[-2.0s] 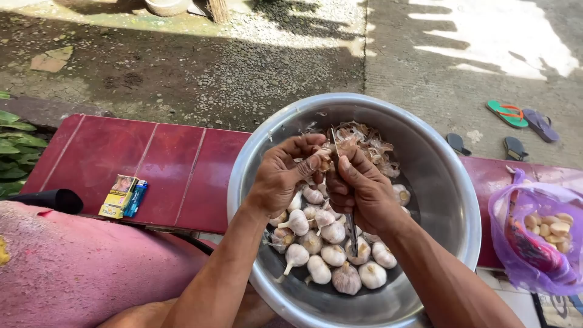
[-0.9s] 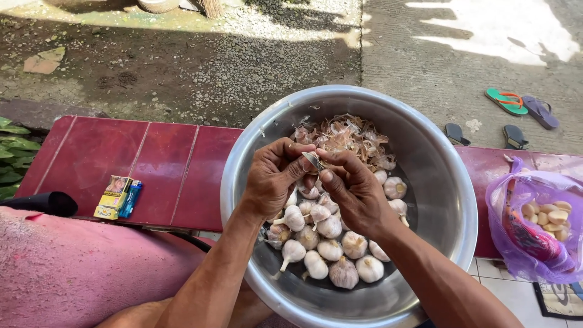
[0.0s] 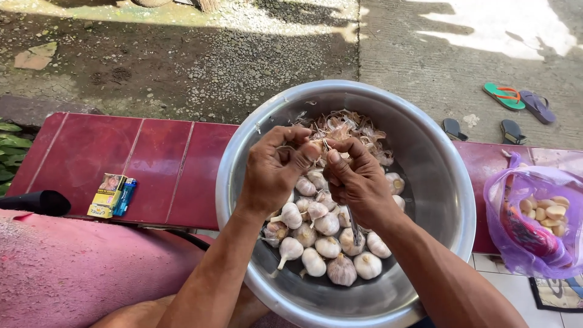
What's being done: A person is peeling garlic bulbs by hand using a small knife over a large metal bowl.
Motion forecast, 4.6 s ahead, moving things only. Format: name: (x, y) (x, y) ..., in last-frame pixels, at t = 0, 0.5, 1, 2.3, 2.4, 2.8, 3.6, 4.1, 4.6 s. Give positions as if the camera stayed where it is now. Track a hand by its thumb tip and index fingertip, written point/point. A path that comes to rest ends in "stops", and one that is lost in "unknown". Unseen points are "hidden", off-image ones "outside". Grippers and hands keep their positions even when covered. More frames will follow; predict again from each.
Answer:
small knife: (346, 196) (351, 178) (350, 179) (349, 176) (349, 176) (352, 174) (351, 169) (365, 171) (346, 184)
garlic clove: (316, 148) (317, 154) (326, 154) (320, 165) (318, 166) (317, 166) (314, 157) (344, 155) hidden
slim garlic clove: hidden hidden hidden hidden hidden hidden hidden (307, 142) (323, 153)
left hand: (315, 149)/(307, 137) (318, 162)/(313, 148) (323, 157)/(323, 158) (311, 152)/(313, 152) (309, 150)/(310, 147) (331, 171)/(327, 147) (310, 146)/(312, 152) (301, 137)/(297, 141) (315, 154)/(309, 147)
right hand: (333, 152)/(329, 148) (347, 144)/(342, 143) (325, 159)/(324, 157) (318, 172)/(325, 151) (319, 174)/(326, 148) (323, 174)/(332, 139) (314, 173)/(321, 154) (351, 149)/(344, 144) (322, 161)/(322, 171)

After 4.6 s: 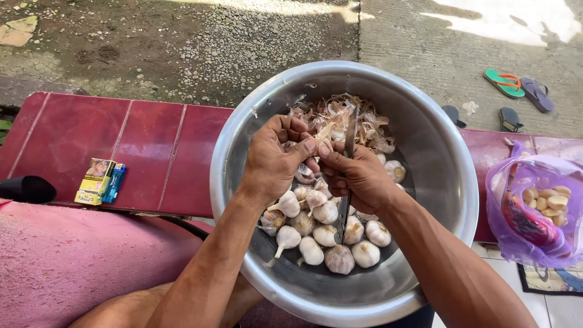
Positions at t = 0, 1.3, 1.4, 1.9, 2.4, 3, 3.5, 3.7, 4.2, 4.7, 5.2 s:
small knife: (347, 171) (354, 160) (353, 153) (352, 153) (350, 164) (359, 163) (362, 161) (359, 164) (363, 161) (362, 162) (373, 160)
garlic clove: hidden (344, 154) (343, 157) (345, 157) (348, 155) (351, 152) (353, 153) (352, 153) (356, 150) (360, 147) (364, 144)
slim garlic clove: (323, 138) (317, 144) (320, 143) (323, 146) (319, 152) (329, 139) (327, 142) (327, 143) (324, 145) (326, 148) (368, 141)
left hand: (315, 139)/(309, 132) (305, 145)/(303, 149) (310, 145)/(310, 149) (319, 146)/(323, 139) (314, 140)/(317, 153) (315, 137)/(318, 133) (317, 141)/(318, 136) (313, 143)/(304, 141) (313, 146)/(299, 137) (315, 150)/(305, 139) (287, 145)/(301, 141)
right hand: (321, 147)/(321, 158) (314, 163)/(326, 146) (308, 162)/(322, 157) (319, 153)/(323, 158) (319, 155)/(320, 152) (332, 145)/(325, 133) (330, 147)/(328, 136) (330, 147)/(325, 140) (334, 143)/(329, 142) (334, 142)/(328, 151) (365, 127)/(352, 133)

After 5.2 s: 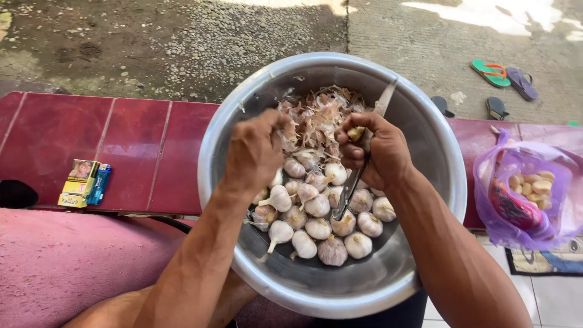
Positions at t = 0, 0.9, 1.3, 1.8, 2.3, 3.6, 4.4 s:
small knife: (363, 150) outside (468, 135) (363, 147) (321, 128) (321, 142) (319, 140)
plump garlic clove: hidden hidden hidden (310, 153) (296, 115) (304, 116) (313, 121)
left hand: (276, 137)/(290, 133) (279, 135)/(284, 118) (280, 176)/(307, 172) (316, 160)/(321, 148) (303, 119)/(305, 110) (304, 123)/(315, 104) (312, 129)/(320, 108)
right hand: (354, 118)/(342, 124) (577, 166)/(566, 154) (428, 136)/(412, 127) (333, 120)/(331, 123) (328, 134)/(321, 121) (328, 149)/(319, 112) (332, 153)/(323, 121)

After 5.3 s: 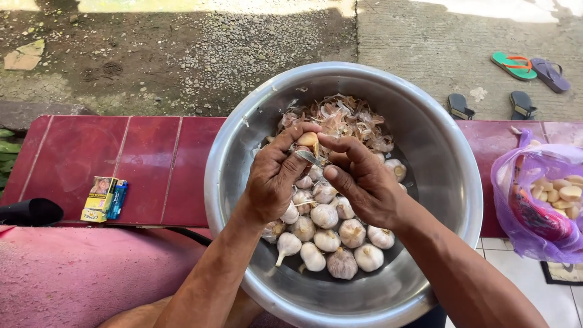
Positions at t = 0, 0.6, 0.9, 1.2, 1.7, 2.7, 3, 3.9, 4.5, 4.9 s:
small knife: (317, 162) (315, 156) (321, 149) (312, 156) (319, 152) (319, 156) (317, 159) (318, 145) (318, 156) (318, 155)
plump garlic clove: (308, 141) (308, 142) (311, 145) (308, 148) (319, 156) (304, 130) (305, 132) (316, 135) (307, 137) (319, 146)
left hand: (303, 148)/(316, 133) (308, 150)/(318, 136) (306, 151)/(318, 136) (308, 152)/(322, 138) (316, 154)/(328, 148) (294, 137)/(304, 117) (298, 137)/(309, 117) (300, 142)/(314, 130) (305, 139)/(313, 120) (312, 148)/(324, 132)
right hand: (330, 172)/(315, 144) (325, 165)/(317, 135) (327, 166)/(323, 140) (323, 165)/(309, 129) (336, 167)/(327, 149) (325, 167)/(322, 126) (323, 167)/(317, 124) (315, 156)/(308, 118) (326, 167)/(315, 129) (321, 169)/(313, 137)

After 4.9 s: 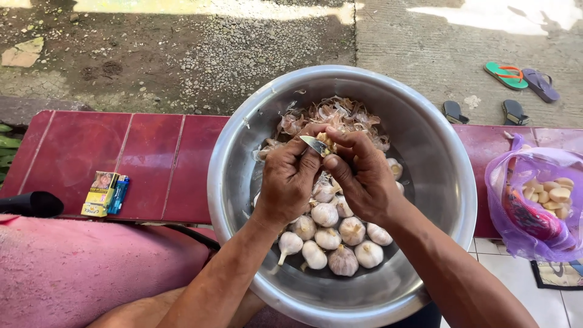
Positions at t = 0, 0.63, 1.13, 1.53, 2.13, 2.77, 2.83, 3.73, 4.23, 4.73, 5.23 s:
small knife: (322, 149) (334, 147) (360, 163) (365, 151) (363, 161) (362, 171) (365, 170) (373, 156) (364, 164) (367, 161) (369, 158)
plump garlic clove: (323, 141) (318, 142) (322, 138) (325, 143) (325, 147) (333, 159) (339, 158) (342, 146) (331, 153) (328, 154) (334, 148)
garlic clove with papery skin: hidden hidden hidden hidden hidden (319, 154) (321, 155) (311, 165) (308, 164) (305, 164) (303, 165)
left hand: (316, 143)/(328, 129) (312, 141)/(323, 130) (315, 140)/(320, 125) (316, 140)/(322, 133) (318, 150)/(322, 142) (319, 153)/(332, 146) (319, 156)/(331, 148) (334, 158)/(328, 150) (318, 148)/(320, 146) (320, 148)/(318, 146) (316, 149)/(316, 154)
right hand: (325, 163)/(318, 132) (341, 150)/(329, 141) (347, 141)/(335, 124) (329, 162)/(335, 138) (333, 144)/(326, 141) (339, 154)/(337, 151) (341, 152)/(338, 148) (345, 150)/(349, 135) (335, 158)/(339, 146) (333, 161)/(341, 148) (336, 155)/(343, 143)

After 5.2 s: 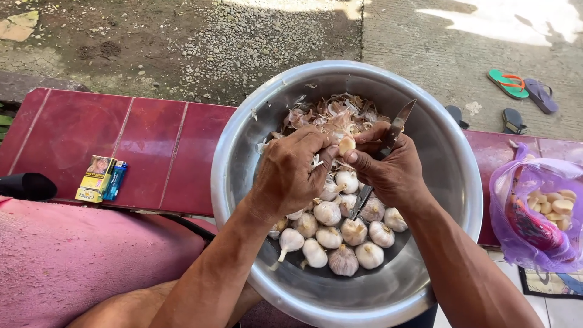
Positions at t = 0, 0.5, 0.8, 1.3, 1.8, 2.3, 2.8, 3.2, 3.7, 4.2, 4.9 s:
small knife: (382, 159) (377, 163) (375, 160) (380, 148) (376, 164) (403, 153) (384, 166) (395, 155) (579, 161) (477, 159) (357, 155)
plump garlic clove: (346, 147) (338, 151) (336, 147) (336, 149) (340, 148) (382, 122) (354, 146) (364, 135) (521, 145) hidden hidden
garlic clove with papery skin: (316, 162) (308, 149) (312, 153) (307, 148) (313, 157) (314, 159) (315, 161) (321, 170) (294, 133) (332, 142) (318, 139)
left hand: (332, 147)/(330, 152) (320, 138)/(320, 140) (330, 138)/(328, 142) (334, 134)/(335, 148) (332, 143)/(335, 153) (314, 144)/(322, 140) (341, 159)/(339, 158) (347, 171)/(346, 171) (303, 147)/(304, 127) (328, 148)/(333, 141) (316, 144)/(318, 135)
right hand: (348, 154)/(355, 142) (343, 155)/(346, 144) (341, 155)/(344, 139) (346, 149)/(345, 143) (340, 152)/(338, 142) (393, 123)/(386, 113) (368, 143)/(355, 135) (375, 128)/(365, 126) (524, 133)/(524, 155) (448, 153)/(446, 143) (327, 141)/(326, 147)

